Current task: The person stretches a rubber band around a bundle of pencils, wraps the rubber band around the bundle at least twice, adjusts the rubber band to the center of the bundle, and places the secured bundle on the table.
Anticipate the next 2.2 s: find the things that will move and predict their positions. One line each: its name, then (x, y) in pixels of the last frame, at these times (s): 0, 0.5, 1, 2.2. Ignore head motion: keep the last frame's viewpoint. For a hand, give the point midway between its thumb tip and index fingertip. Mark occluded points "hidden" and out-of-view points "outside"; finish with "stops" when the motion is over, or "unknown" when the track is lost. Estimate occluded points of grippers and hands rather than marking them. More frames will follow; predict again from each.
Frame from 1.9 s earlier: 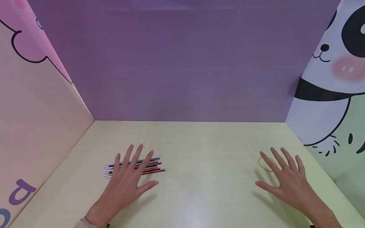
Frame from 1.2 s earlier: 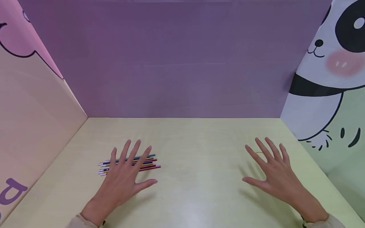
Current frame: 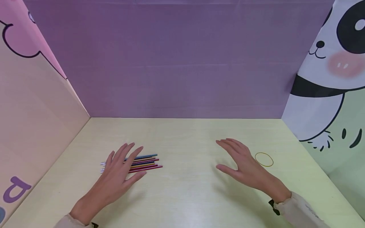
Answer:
left hand: (141, 158) (132, 158) (118, 155) (84, 154)
right hand: (211, 153) (196, 155) (174, 159) (154, 138)

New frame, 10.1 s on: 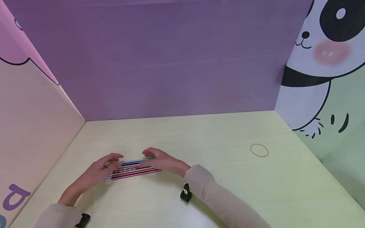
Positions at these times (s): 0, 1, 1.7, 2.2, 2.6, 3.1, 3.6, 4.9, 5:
bundle of colored pencils: (133, 170) (133, 169) (134, 169) (133, 166) (134, 165) (138, 158) (159, 159) (177, 157) (177, 157)
left hand: (120, 158) (123, 170) (123, 169) (121, 166) (123, 166) (133, 160) (157, 170) (180, 157) (180, 157)
right hand: (137, 157) (145, 168) (145, 168) (145, 164) (144, 164) (149, 153) (163, 160) (189, 123) (185, 126)

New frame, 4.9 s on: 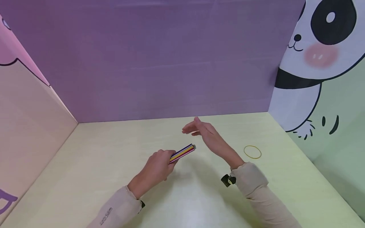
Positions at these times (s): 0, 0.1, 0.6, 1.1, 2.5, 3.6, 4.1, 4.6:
bundle of colored pencils: (170, 160) (170, 160) (170, 161) (169, 159) (155, 156) (158, 155) (160, 158) (166, 161)
left hand: (173, 160) (174, 160) (174, 161) (169, 159) (164, 147) (161, 151) (170, 155) (173, 158)
right hand: (182, 126) (178, 129) (175, 129) (173, 139) (165, 146) (166, 146) (167, 140) (169, 145)

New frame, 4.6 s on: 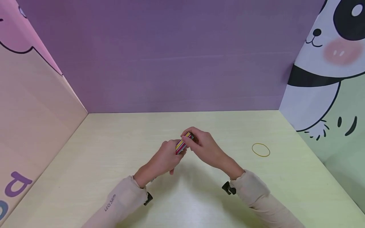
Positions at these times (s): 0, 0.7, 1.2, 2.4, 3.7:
bundle of colored pencils: (173, 154) (174, 155) (172, 153) (158, 143) (173, 149)
left hand: (181, 151) (185, 150) (183, 146) (166, 126) (185, 140)
right hand: (177, 138) (178, 136) (182, 128) (162, 187) (184, 136)

